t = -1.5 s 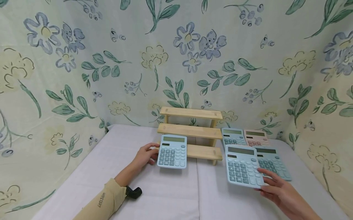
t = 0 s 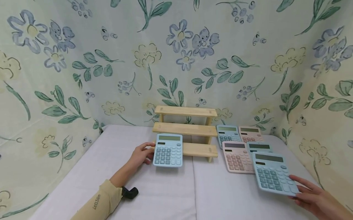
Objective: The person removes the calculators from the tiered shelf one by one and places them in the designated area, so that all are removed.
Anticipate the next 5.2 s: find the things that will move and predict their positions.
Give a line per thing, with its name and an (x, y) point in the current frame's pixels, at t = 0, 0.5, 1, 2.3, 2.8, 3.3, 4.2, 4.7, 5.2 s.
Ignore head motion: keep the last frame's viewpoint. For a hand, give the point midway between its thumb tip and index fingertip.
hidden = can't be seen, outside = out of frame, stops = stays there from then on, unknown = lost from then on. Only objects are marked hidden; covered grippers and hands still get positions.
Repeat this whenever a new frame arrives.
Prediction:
light blue calculator: (274, 174) (281, 179) hidden hidden (281, 185) stops
right hand: (294, 183) (303, 193) unknown

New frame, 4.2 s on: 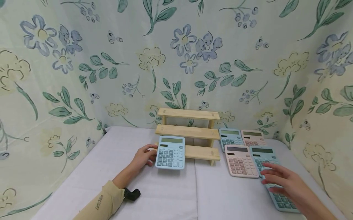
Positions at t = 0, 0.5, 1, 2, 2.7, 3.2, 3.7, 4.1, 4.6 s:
right hand: (267, 168) (246, 163) (227, 159) (204, 154) (193, 155) (187, 156) (184, 158) stops

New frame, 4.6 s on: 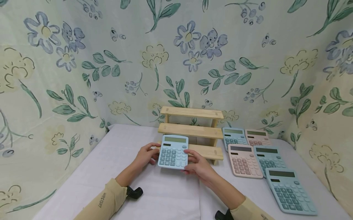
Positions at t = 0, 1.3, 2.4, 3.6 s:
light blue calculator: (174, 152) (184, 157) (206, 167) (235, 181)
right hand: (187, 159) (198, 165) (223, 176) (253, 190)

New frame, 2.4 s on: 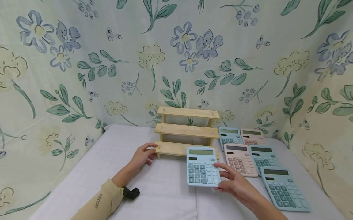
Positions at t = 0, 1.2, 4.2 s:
light blue calculator: (203, 167) (231, 180) hidden
right hand: (219, 175) (248, 188) unknown

